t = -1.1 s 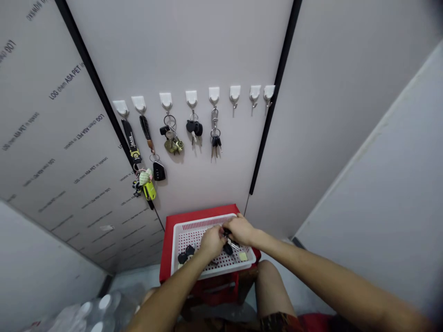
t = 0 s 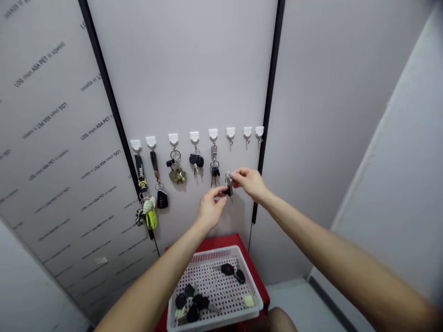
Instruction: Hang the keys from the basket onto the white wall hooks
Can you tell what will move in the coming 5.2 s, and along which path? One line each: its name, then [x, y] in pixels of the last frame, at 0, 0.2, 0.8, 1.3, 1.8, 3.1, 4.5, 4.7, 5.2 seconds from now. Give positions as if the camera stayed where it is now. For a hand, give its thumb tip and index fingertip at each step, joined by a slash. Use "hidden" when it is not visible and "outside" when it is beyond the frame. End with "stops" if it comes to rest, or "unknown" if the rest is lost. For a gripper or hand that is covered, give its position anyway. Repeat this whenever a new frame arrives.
black-headed keys with small clasp: [228, 185] [232, 164] [230, 161] stops
black keys with red-marked head: [233, 272] [233, 272] [233, 272] [230, 271] [220, 254] [250, 153] [247, 155] stops
black-headed keys on a ring: [199, 303] [199, 303] [199, 303] [199, 303] [199, 303] [199, 303] [216, 260] [217, 257] [215, 246]
left hand: [225, 199]/[228, 189] [231, 179]/[231, 170] [231, 204]/[231, 194] [226, 276]/[228, 264] [222, 258]/[221, 255] [242, 173]/[241, 159] [211, 269]/[211, 252] [220, 256]/[217, 245] [215, 240]/[210, 233]
right hand: [230, 175]/[231, 179] [234, 148]/[236, 153] [238, 165]/[234, 163] [237, 278]/[236, 275] [225, 260]/[225, 260] [253, 143]/[253, 145] [222, 258]/[223, 256] [221, 247]/[222, 246] [220, 244]/[219, 246]

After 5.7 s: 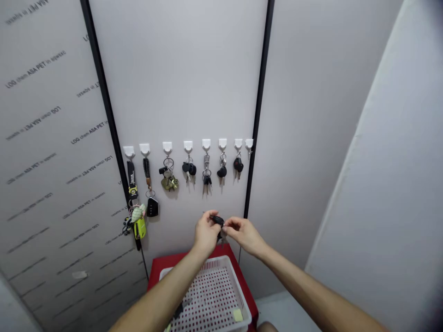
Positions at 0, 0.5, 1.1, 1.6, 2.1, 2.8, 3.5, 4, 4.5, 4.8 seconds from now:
lanyard keychain with neon yellow tag: [136, 210] [136, 210] [136, 210] [136, 210] [136, 210] [139, 202] [103, 197] [121, 212] [169, 293] [169, 293]
black car fob with leather strap: [152, 200] [152, 200] [152, 200] [152, 200] [152, 200] [141, 183] [113, 180] [129, 202] [201, 278] [201, 278]
bunch of brass keys on large rings: [169, 178] [169, 178] [169, 178] [169, 178] [169, 178] [161, 164] [172, 276] [189, 287] stops
bunch of black-headed keys: [189, 170] [189, 170] [189, 170] [189, 170] [189, 170] [189, 170] [189, 170] [189, 170] [189, 170] [190, 161]
keys on silver carabiner clip: [207, 176] [207, 176] [207, 176] [207, 176] [207, 176] [207, 176] [207, 176] [206, 175] [209, 164] [204, 167]
black-headed keys on a ring: [219, 226] [254, 172] [251, 161] stops
left hand: [219, 227]/[218, 213] [234, 198]/[235, 188] [224, 205]/[227, 195] [183, 193]/[165, 164] [159, 186]/[145, 166] [128, 159]/[128, 158] [120, 152]/[115, 156] [134, 169]/[135, 171] [189, 203]/[184, 194] [196, 159]/[195, 163]
right hand: [225, 230]/[224, 232] [257, 165]/[257, 169] [259, 153]/[258, 160] [195, 197]/[205, 165] [168, 192]/[173, 168] [168, 153]/[167, 160] [180, 251]/[181, 258] [200, 182]/[202, 175] [210, 160]/[210, 165] [204, 162]/[205, 168]

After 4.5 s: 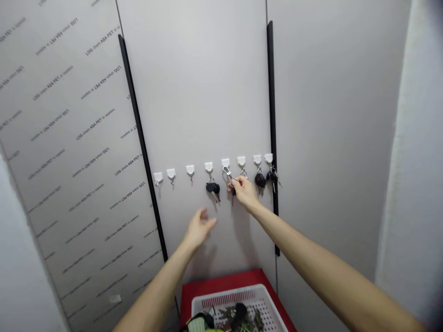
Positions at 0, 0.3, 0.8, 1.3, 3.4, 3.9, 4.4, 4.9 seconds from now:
bunch of black-headed keys: [213, 189] [213, 182] [226, 252] hidden hidden hidden hidden hidden
keys on silver carabiner clip: [231, 184] [228, 190] [241, 289] hidden hidden hidden hidden hidden
black-headed keys with small clasp: [244, 173] [244, 173] [244, 173] [253, 180] hidden hidden hidden hidden
left hand: [216, 225]/[210, 216] [218, 181]/[217, 185] [225, 235]/[220, 238] [251, 186]/[251, 186] [208, 270]/[210, 284] unknown
right hand: [232, 180]/[233, 186] [227, 184]/[229, 190] [247, 239]/[237, 234] [263, 176]/[263, 175] [238, 260]/[238, 277] [243, 225]/[244, 251] [240, 227]/[245, 256] [230, 229]/[234, 261]

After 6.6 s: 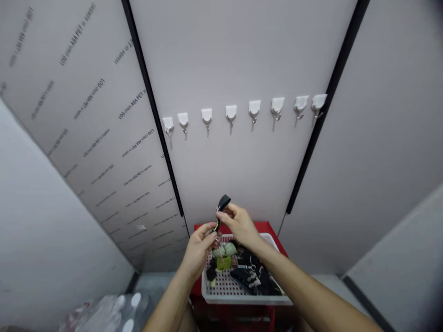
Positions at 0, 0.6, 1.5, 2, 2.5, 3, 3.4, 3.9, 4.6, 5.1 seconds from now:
lanyard keychain with neon yellow tag: [223, 247] [182, 183] stops
black car fob with leather strap: [242, 278] [242, 278] [242, 278] [242, 278] [247, 277] [252, 276] [233, 259] [209, 233] [231, 223] [196, 182]
left hand: [218, 234]/[217, 226] [173, 159]/[171, 158] [196, 218]/[194, 209] [225, 259]/[229, 250] [227, 271]/[234, 262] [253, 288]/[259, 276] [236, 268]/[238, 258] [206, 219]/[206, 216] [228, 221]/[231, 216] [195, 157]/[199, 165]
right hand: [218, 213]/[216, 215] [157, 135]/[165, 145] [226, 236]/[223, 234] [238, 257]/[234, 253] [242, 276]/[237, 264] [267, 244]/[261, 243] [267, 245]/[262, 246] [221, 264]/[219, 267] [217, 204]/[221, 207] [179, 143]/[185, 146]

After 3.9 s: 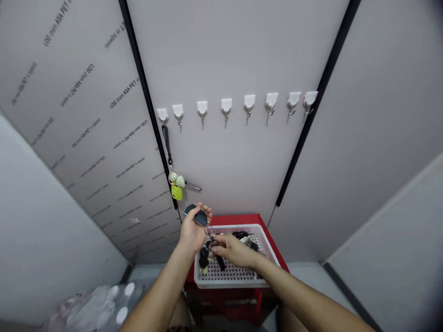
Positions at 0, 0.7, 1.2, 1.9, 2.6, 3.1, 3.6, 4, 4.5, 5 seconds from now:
black car fob with leather strap: [202, 223] [223, 213] [190, 173] [188, 170] stops
keys on silver carabiner clip: hidden [222, 242] [222, 242] [222, 242] [228, 240] [221, 238] [216, 189] [204, 142] [204, 148] [204, 148]
left hand: [199, 209]/[199, 206] [220, 210]/[223, 206] [190, 147]/[193, 156] [189, 162]/[184, 152] [226, 252]/[227, 251] [222, 230]/[222, 226] [219, 196]/[219, 189] [204, 144]/[204, 141] [207, 191]/[208, 183] [215, 250]/[220, 239]
right hand: [213, 250]/[210, 253] [210, 194]/[214, 197] [173, 132]/[179, 136] [200, 164]/[200, 164] [241, 256]/[236, 247] [224, 229]/[220, 233] [216, 184]/[214, 187] [202, 126]/[202, 132] [218, 175]/[215, 173] [241, 245]/[236, 239]

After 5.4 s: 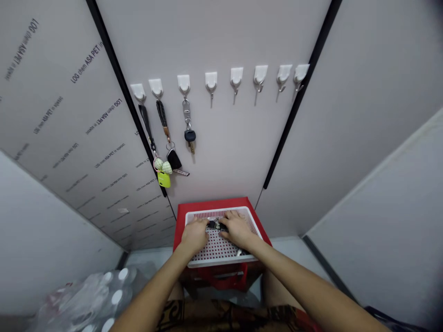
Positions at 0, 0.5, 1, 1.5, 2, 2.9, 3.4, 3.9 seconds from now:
bunch of brass keys on large rings: hidden hidden [225, 224] [209, 211] [205, 181] [210, 126] stops
left hand: [203, 233]/[209, 224] [202, 223]/[204, 215] [221, 226]/[226, 218] [210, 202]/[210, 203] [207, 163]/[207, 162] [206, 151]/[210, 137] [224, 227]/[225, 217] [243, 215]/[241, 207]
right hand: [221, 233]/[220, 223] [219, 232]/[220, 229] [216, 200]/[218, 202] [230, 186]/[224, 194] [210, 167]/[210, 170] [224, 120]/[222, 116] [231, 229]/[231, 225] [242, 205]/[238, 207]

